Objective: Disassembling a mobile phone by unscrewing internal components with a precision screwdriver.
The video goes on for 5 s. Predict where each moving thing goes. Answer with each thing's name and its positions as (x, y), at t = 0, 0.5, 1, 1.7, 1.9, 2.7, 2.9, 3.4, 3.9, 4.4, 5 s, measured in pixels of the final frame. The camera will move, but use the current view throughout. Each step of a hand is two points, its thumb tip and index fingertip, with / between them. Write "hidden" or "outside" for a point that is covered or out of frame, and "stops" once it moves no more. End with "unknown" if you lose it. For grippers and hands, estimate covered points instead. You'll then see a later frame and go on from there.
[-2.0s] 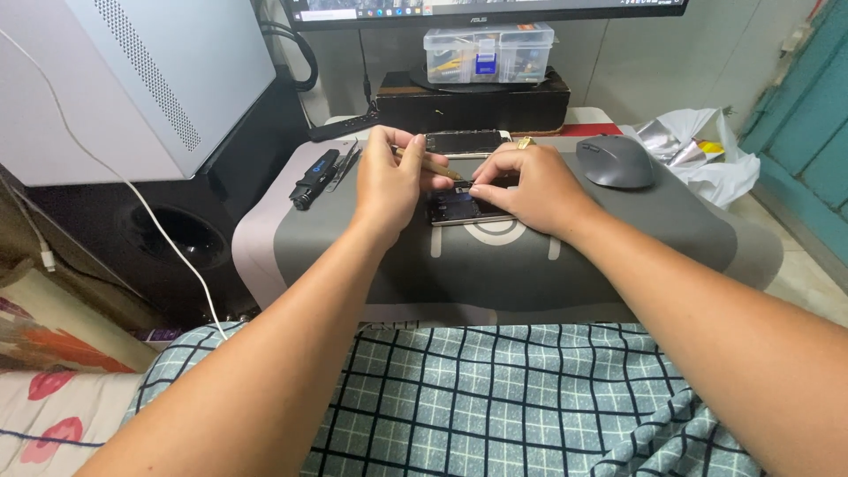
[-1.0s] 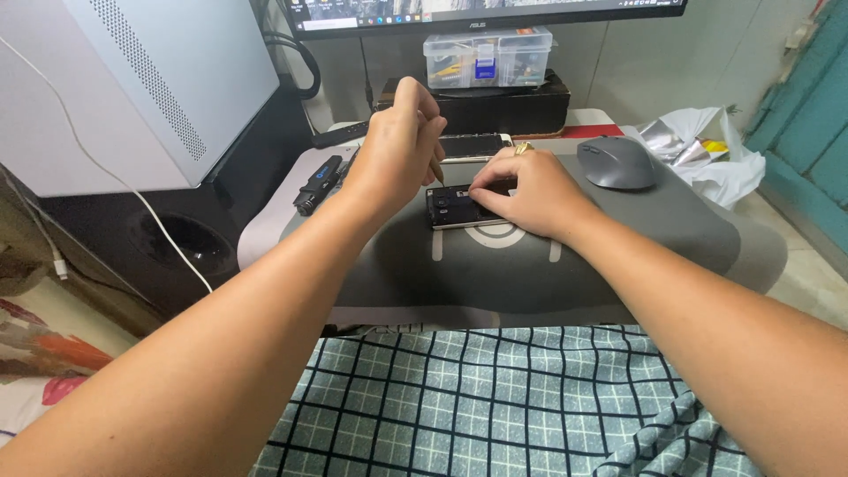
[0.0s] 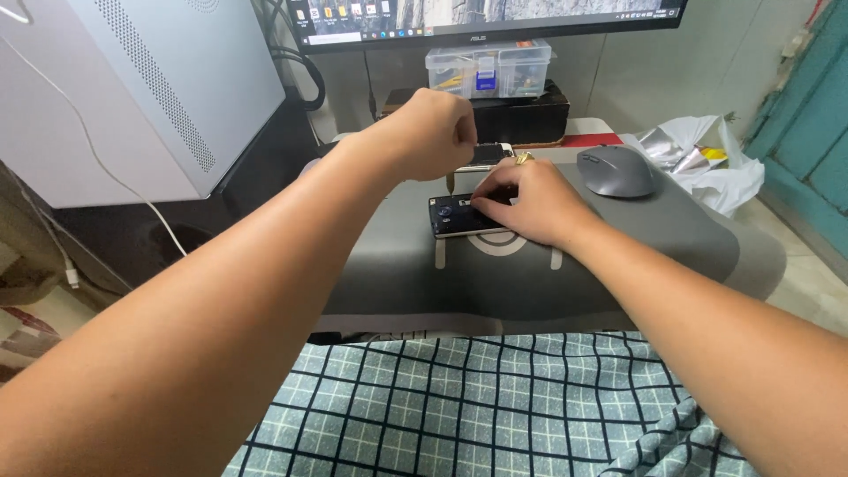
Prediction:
gold precision screwdriver: (450, 162) (451, 162) (449, 164) (450, 166) (450, 166) (449, 167) (449, 166) (446, 166) (344, 162) (354, 177) (430, 182)
left hand: (456, 140)/(466, 154) (465, 146)/(468, 146) (458, 146)/(463, 148) (455, 143)/(464, 145) (459, 149)/(470, 147) (456, 150)/(465, 149) (453, 158)/(464, 150) (447, 150)/(457, 140) (329, 141)/(341, 129) (331, 155)/(347, 148) (396, 160)/(406, 156)

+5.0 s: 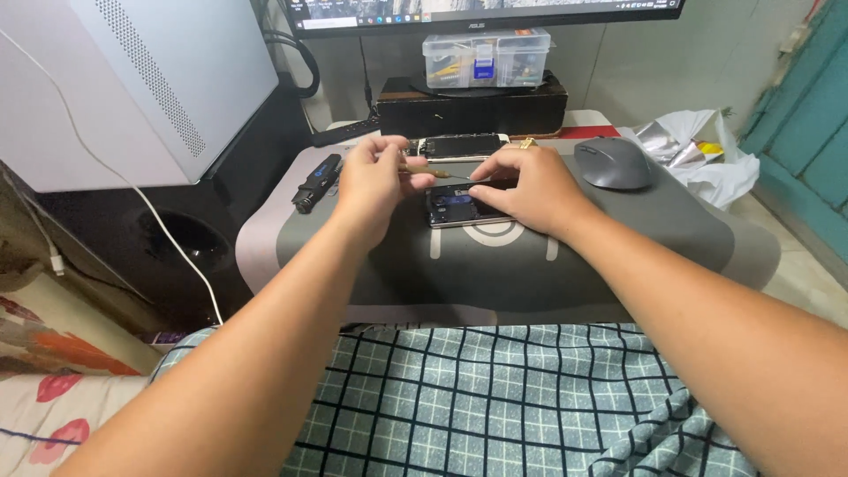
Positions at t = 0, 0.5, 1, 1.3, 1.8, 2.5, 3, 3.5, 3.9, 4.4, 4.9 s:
gold precision screwdriver: (427, 171) (427, 177) (426, 176) (430, 170) (447, 147) (456, 143) (470, 145) stops
left hand: (392, 148)/(402, 144) (404, 152)/(415, 149) (406, 151)/(415, 149) (405, 140)/(416, 138) (433, 102)/(448, 110) (449, 109)/(468, 116) (473, 115)/(491, 133) (479, 124)/(476, 132) (459, 135)/(485, 133) (463, 118)/(484, 131) (459, 117)/(478, 134)
right hand: (478, 191)/(473, 180) (475, 193)/(472, 186) (475, 194)/(473, 188) (474, 195)/(473, 187) (496, 188)/(475, 190) stops

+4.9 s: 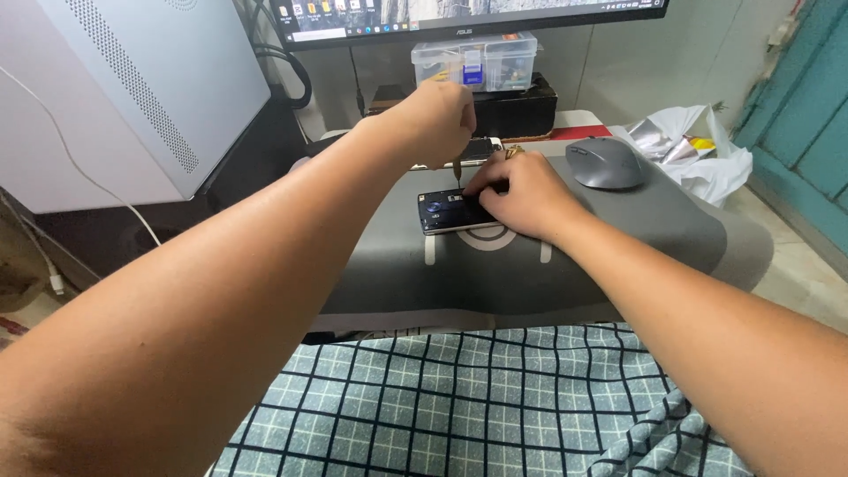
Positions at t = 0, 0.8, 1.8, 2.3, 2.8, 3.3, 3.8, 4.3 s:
gold precision screwdriver: (456, 151) (457, 154) (458, 157) (390, 152) (330, 174) (334, 171) (417, 178) (420, 179)
left hand: (447, 121)/(467, 138) (450, 124)/(470, 133) (444, 134)/(475, 133) (374, 134)/(392, 121) (301, 156)/(314, 146) (306, 154)/(320, 142) (389, 169)/(397, 146) (395, 170)/(406, 151)
right hand: (488, 190)/(465, 192) (489, 191)/(466, 193) (490, 190)/(465, 193) (489, 190)/(458, 192) (487, 190)/(462, 191) (482, 188)/(464, 185) (467, 194)/(462, 184) (464, 193)/(467, 197)

